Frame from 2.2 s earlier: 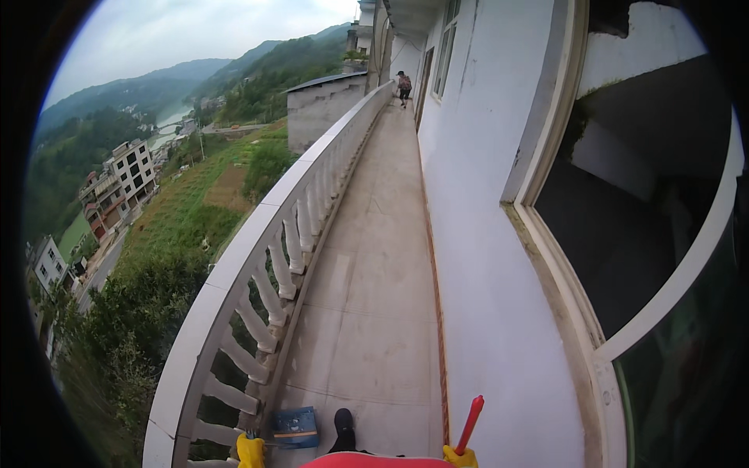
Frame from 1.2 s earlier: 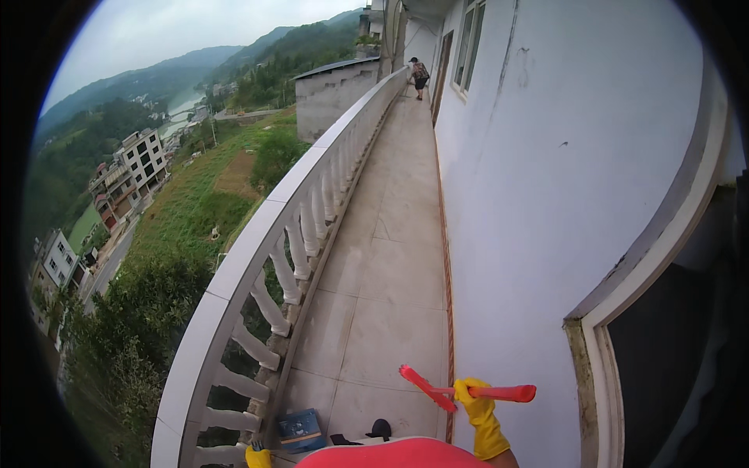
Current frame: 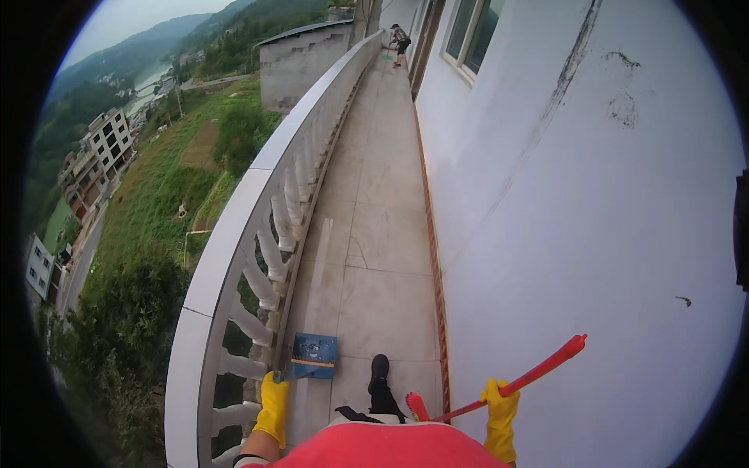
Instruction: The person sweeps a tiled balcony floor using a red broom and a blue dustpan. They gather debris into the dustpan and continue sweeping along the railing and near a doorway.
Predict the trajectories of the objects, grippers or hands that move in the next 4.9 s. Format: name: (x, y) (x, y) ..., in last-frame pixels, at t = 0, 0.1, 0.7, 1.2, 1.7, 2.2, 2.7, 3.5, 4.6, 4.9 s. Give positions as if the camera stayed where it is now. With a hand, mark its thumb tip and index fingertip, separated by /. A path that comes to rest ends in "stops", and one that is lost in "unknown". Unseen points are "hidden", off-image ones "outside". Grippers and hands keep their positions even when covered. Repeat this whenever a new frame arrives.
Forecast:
red broom: (491, 398) (493, 369) (422, 221) (398, 232) (385, 186) (368, 142) (360, 190) (369, 192) (353, 223) (355, 210)
blue long-handled dustpan: (314, 357) (310, 344) (310, 315) (310, 267) (313, 230) (316, 218) (313, 215) (318, 231) (298, 265) (302, 285)
left hand: (285, 384)/(278, 375) (280, 373)/(272, 364) (285, 353)/(275, 348) (289, 290)/(283, 286) (293, 252)/(285, 247) (300, 243)/(294, 242) (301, 242)/(296, 240) (304, 262)/(302, 258) (289, 302)/(287, 297) (284, 338)/(279, 333)
right hand: (492, 380)/(489, 394) (493, 348)/(490, 362) (419, 219)/(424, 223) (417, 241)/(409, 244) (409, 205)/(408, 201) (370, 147)/(372, 146) (378, 206)/(379, 204) (396, 205)/(391, 199) (395, 224)/(383, 221) (369, 219)/(364, 213)

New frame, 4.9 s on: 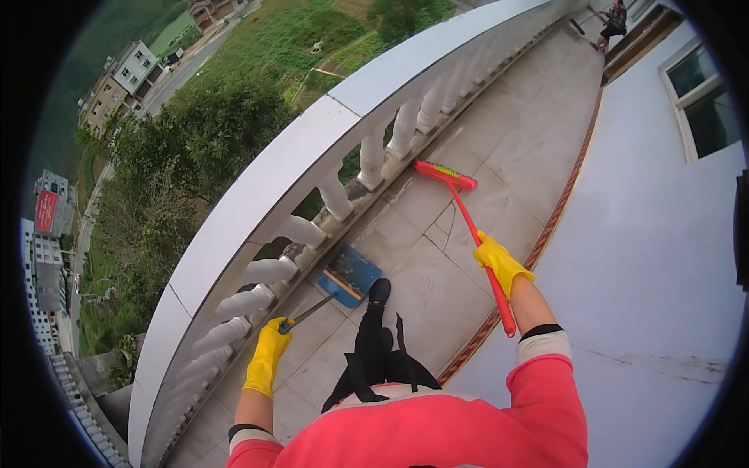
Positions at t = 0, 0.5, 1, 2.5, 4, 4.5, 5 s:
red broom: (470, 225) (422, 308) (332, 412) (409, 408) (413, 398) (479, 320) (524, 246)
blue long-handled dustpan: (348, 278) (303, 345) (281, 376) (280, 423) hidden (616, 42) (551, 144)
left hand: (290, 334)/(289, 323) (263, 390)/(259, 380) (256, 400)/(257, 392) (234, 452)/(231, 441) (127, 260)/(123, 237) (300, 234)/(315, 175) (482, 145)/(490, 135)
right hand: (478, 253)/(479, 233) (440, 353)/(438, 325) (376, 463)/(371, 437) (414, 457)/(427, 436) (399, 439)/(405, 432) (455, 399)/(465, 383) (507, 316)/(517, 304)

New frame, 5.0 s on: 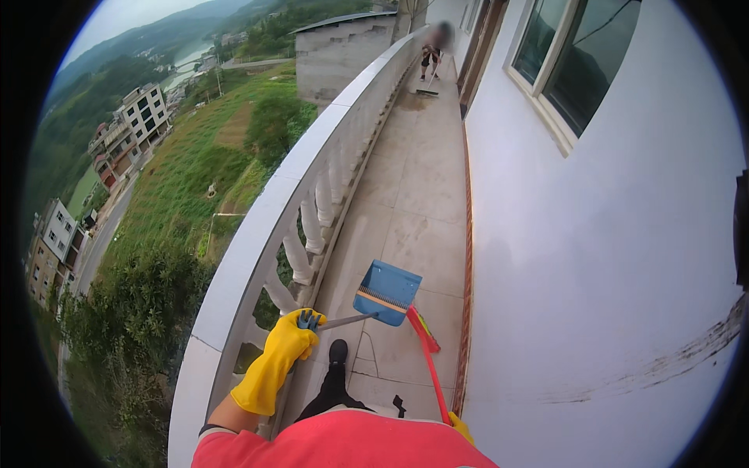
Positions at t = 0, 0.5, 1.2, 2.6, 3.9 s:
red broom: (429, 360) (452, 276) (458, 162) (452, 108) (420, 102)
blue long-handled dustpan: (385, 294) (382, 201) (401, 133) (405, 102) (403, 91)
left hand: (316, 340)/(322, 323) (355, 213)/(355, 210) (387, 134)/(385, 135) (396, 91)/(391, 92) (395, 86)/(390, 87)
right hand: (442, 426)/(450, 408) (460, 331)/(470, 323) (471, 192)/(475, 191) (464, 108)/(466, 112) (423, 106)/(425, 109)

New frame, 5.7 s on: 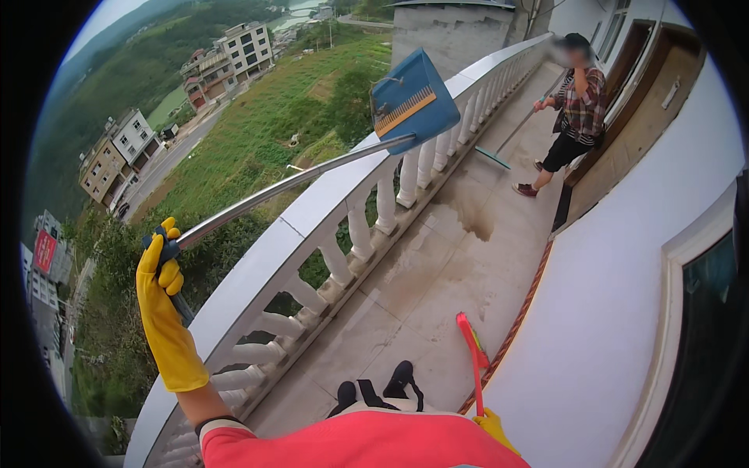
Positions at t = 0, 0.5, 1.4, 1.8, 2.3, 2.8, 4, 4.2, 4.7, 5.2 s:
red broom: (475, 363) (457, 376) (510, 347) (516, 266) (485, 274) (426, 364) (399, 362) (370, 391) (402, 407) (434, 441)
blue long-handled dustpan: (412, 105) (253, 135) (494, 252) (402, 307) (388, 308) (378, 322) (321, 350) (320, 356) (329, 368) (349, 281)
left hand: (154, 239)/(166, 223) (193, 273)/(191, 261) (394, 307)/(397, 285) (371, 335)/(374, 326) (349, 343)/(352, 334) (371, 332)/(374, 322) (292, 377)/(296, 367) (294, 374)/(298, 364) (299, 392)/(301, 382) (168, 381)/(173, 361)
right hand: (472, 420)/(476, 410) (459, 429)/(468, 415) (505, 389)/(513, 377) (513, 286)/(519, 275) (481, 294)/(487, 288) (436, 413)/(442, 392) (417, 414)/(418, 391) (391, 450)/(398, 429) outside/(421, 465) outside

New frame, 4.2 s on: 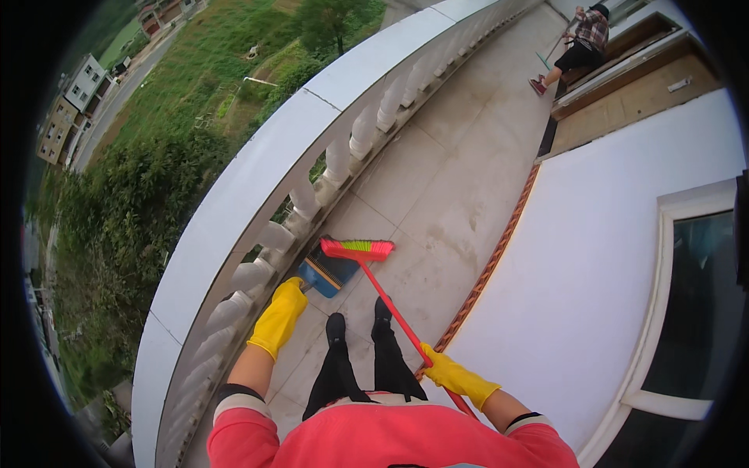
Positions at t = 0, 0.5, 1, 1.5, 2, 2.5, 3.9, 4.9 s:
red broom: (391, 307) (431, 321) (459, 356) (456, 355) (476, 332) (537, 254) (529, 76) (510, 125)
blue long-handled dustpan: (328, 270) (347, 283) (523, 146) hidden hidden (579, 122) (475, 96) (465, 109)
left hand: (300, 298)/(301, 285) (313, 320)/(312, 307) (170, 373)/(167, 334) (138, 324)/(126, 292) (178, 246)/(161, 170) (510, 137)/(510, 122) (467, 103)/(462, 100) (462, 117)/(458, 116)
right hand: (425, 373)/(426, 346) (444, 408)/(454, 384) (453, 403)/(456, 389) (453, 408)/(455, 396) (469, 399)/(474, 388) (530, 320)/(530, 312) (531, 82)/(530, 84) (563, 161)/(551, 152)

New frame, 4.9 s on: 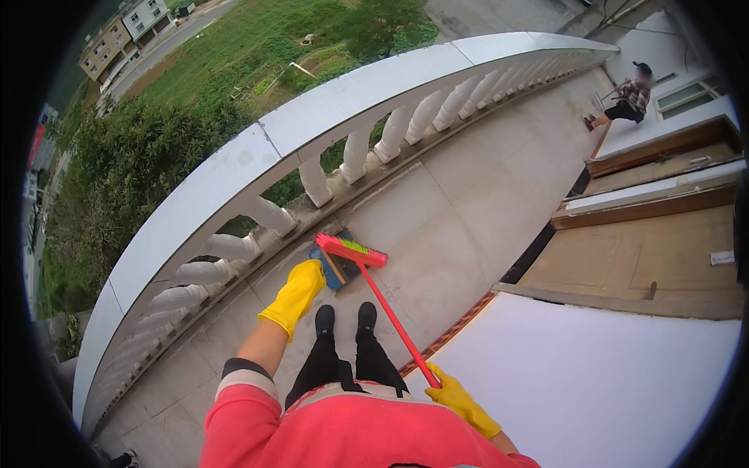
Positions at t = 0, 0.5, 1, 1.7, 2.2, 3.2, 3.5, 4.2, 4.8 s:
red broom: (385, 307) (460, 224) (411, 276) (302, 399) (418, 332) (289, 373) (311, 334) (211, 411) (302, 404)
blue long-handled dustpan: (336, 262) (286, 304) (250, 342) (246, 353) (240, 363) (190, 360) (185, 355) (180, 363) (176, 391)
left hand: (320, 278)/(319, 272) (265, 346)/(261, 338) (228, 382)/(224, 374) (228, 388)/(225, 382) (204, 407)/(200, 400) (177, 384)/(177, 381) (166, 382)/(166, 376) (162, 380)/(162, 373) (110, 385)/(111, 376)
right hand: (428, 390)/(429, 363) (475, 263)/(478, 248) (429, 321)/(430, 294) (357, 458)/(359, 430) (413, 355)/(417, 345) (309, 425)/(320, 402) (309, 355)/(312, 346) (239, 464)/(246, 442) (289, 429)/(296, 423)

